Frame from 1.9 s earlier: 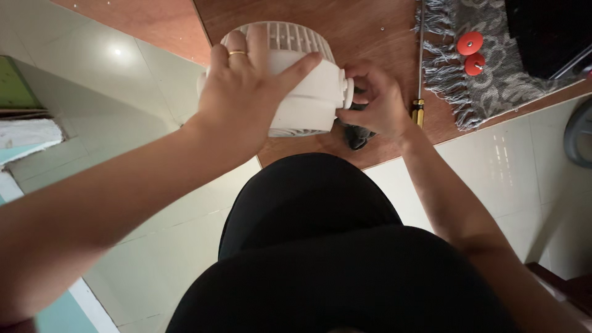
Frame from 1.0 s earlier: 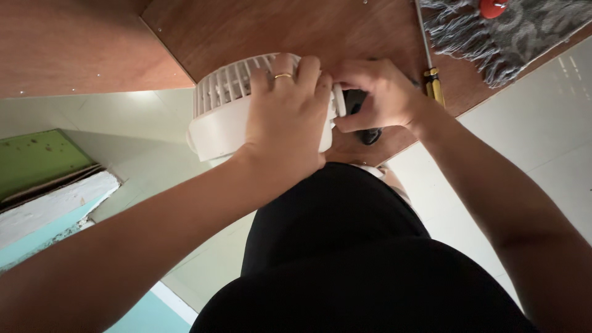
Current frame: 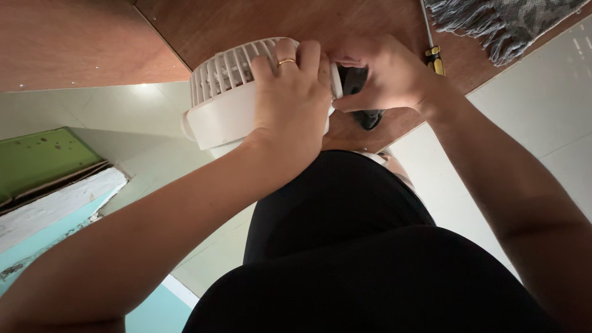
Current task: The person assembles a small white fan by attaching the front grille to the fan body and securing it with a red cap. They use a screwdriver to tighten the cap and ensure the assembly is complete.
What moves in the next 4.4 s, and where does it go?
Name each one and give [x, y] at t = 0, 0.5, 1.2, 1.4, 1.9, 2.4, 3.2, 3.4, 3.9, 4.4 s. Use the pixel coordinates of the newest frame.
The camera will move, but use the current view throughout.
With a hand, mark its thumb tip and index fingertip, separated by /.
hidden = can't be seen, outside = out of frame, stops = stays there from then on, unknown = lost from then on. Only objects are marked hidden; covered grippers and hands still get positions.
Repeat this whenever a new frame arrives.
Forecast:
small white fan: [259, 97] [261, 95] [258, 105] [257, 100] [263, 101] [266, 100] [254, 112] [254, 112] [227, 138] [243, 143]
left hand: [308, 119]/[309, 57] [306, 120]/[312, 56] [310, 112]/[310, 63] [312, 114]/[311, 67] [318, 125]/[338, 36] [305, 161]/[284, 56] [256, 164]/[213, 99] [259, 167]/[209, 99] [272, 184]/[183, 105] [234, 173]/[202, 131]
right hand: [338, 103]/[335, 64] [335, 105]/[326, 56] [341, 104]/[329, 58] [339, 102]/[328, 57] [340, 108]/[329, 60] [337, 108]/[324, 55] [331, 106]/[315, 65] [328, 117]/[310, 59] [279, 184]/[218, 107] [304, 179]/[227, 112]

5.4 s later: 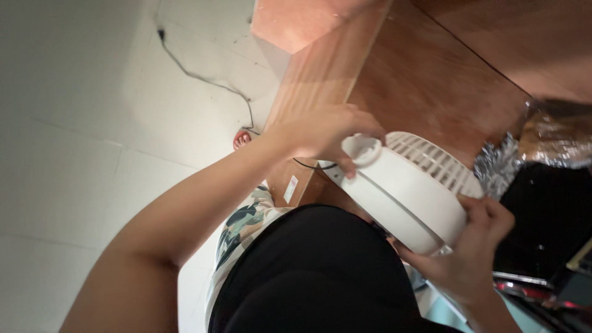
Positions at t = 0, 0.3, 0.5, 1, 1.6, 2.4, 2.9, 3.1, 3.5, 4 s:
small white fan: [412, 192] [411, 190] [414, 187] [421, 185] [415, 181] [440, 197] [438, 197] [439, 199] [431, 194] [425, 179]
left hand: [351, 181]/[384, 140] [355, 177]/[389, 140] [359, 170]/[395, 135] [365, 174]/[390, 129] [360, 177]/[382, 128] [359, 183]/[389, 131] [355, 184]/[390, 135] [357, 183]/[392, 133] [362, 173]/[385, 133] [374, 159]/[391, 111]
right hand: [394, 244]/[466, 196] [401, 241]/[476, 199] [412, 240]/[481, 197] [445, 228]/[518, 203] [435, 232]/[498, 203] [495, 262]/[529, 227] [494, 263]/[526, 228] [499, 263]/[531, 228] [487, 256]/[524, 226] [437, 238]/[497, 208]

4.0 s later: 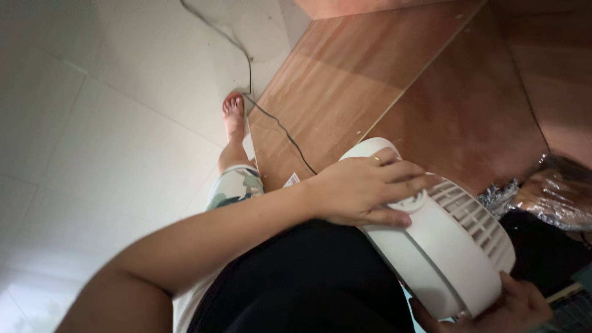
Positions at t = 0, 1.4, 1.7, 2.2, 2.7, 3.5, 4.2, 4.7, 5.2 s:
small white fan: [442, 245] [455, 209] [450, 203] [451, 201] [442, 203] [451, 196] [474, 217] [463, 209] [458, 207]
red round cap with screw: hidden [466, 250] [466, 250] [466, 250] [466, 250] [466, 250] [453, 237] [501, 276] [486, 256]
left hand: [406, 228]/[436, 180] [428, 238]/[513, 206] [440, 220]/[523, 190] [424, 225]/[511, 200] [412, 227]/[489, 224] [425, 229]/[515, 209] [430, 228]/[521, 207] [423, 226]/[516, 205] [426, 227]/[511, 205]
right hand: [431, 292]/[496, 278] [423, 228]/[451, 213] [420, 222]/[447, 207] [419, 218]/[443, 202] [417, 219]/[435, 202] [408, 213]/[431, 197] [435, 215]/[438, 216] [442, 228]/[439, 221] [435, 224]/[429, 215]

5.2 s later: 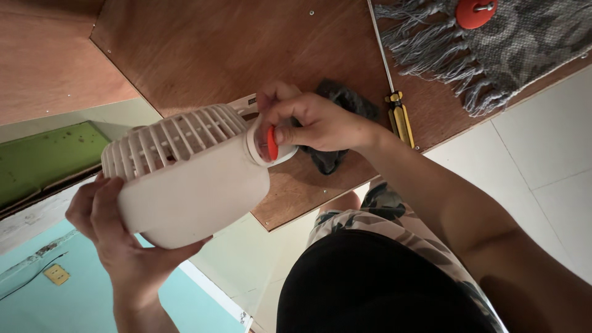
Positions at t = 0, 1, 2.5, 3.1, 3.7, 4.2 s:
small white fan: [188, 176] [184, 181] [161, 212] [165, 210] [163, 206] [162, 204]
red round cap with screw: [271, 142] [260, 152] [239, 187] [245, 171] [249, 157] [249, 159]
left hand: [209, 218]/[117, 182] [208, 225]/[113, 189] [202, 242]/[106, 208] [203, 241]/[109, 203] [200, 235]/[110, 202] [201, 235]/[109, 202]
right hand: [273, 145]/[268, 142] [275, 146]/[270, 138] [262, 159]/[263, 147] [263, 148]/[268, 141] [260, 139]/[261, 129] [266, 152]/[265, 136]

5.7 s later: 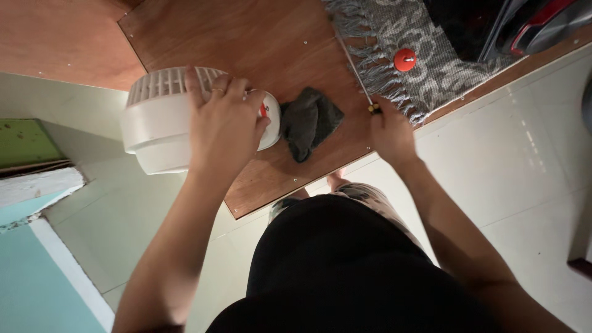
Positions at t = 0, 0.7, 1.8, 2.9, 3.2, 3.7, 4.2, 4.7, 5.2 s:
small white fan: [185, 120] [202, 107] [195, 125] [191, 218] stops
red round cap with screw: [264, 111] hidden [238, 213] stops
yellow-handled screwdriver: [368, 97] [370, 120] [247, 166] [338, 217] [340, 217] [339, 217] [347, 221] [353, 212] [352, 213]
left hand: [263, 120]/[259, 101] [270, 105]/[267, 101] [118, 117]/[151, 97] [276, 166]/[284, 155] [274, 159]/[275, 144] [272, 162]/[276, 148] [273, 159]/[278, 147] [271, 157]/[276, 146] [270, 155]/[275, 143]
right hand: [375, 113]/[373, 97] [391, 130]/[392, 121] [262, 188]/[248, 159] [353, 256]/[346, 233] [353, 255]/[345, 231] [352, 256]/[345, 232] [374, 253]/[351, 264] [373, 262]/[375, 240] [371, 266]/[374, 244]

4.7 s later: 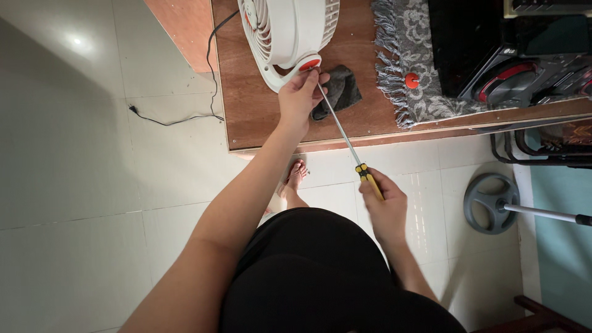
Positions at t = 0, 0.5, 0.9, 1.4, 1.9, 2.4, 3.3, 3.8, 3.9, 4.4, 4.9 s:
yellow-handled screwdriver: [352, 151] [351, 152] [350, 153] [348, 154] [343, 159] [357, 151] [353, 152] [354, 149] [355, 148] [353, 147] [349, 148]
right hand: [365, 183]/[367, 172] [361, 189]/[366, 174] [363, 189]/[364, 181] [361, 190]/[358, 181] [363, 189]/[342, 191] [371, 185]/[379, 177] [354, 189]/[368, 178] [357, 184]/[373, 173] [368, 181]/[369, 173] [365, 176]/[363, 172] [361, 175]/[353, 166]

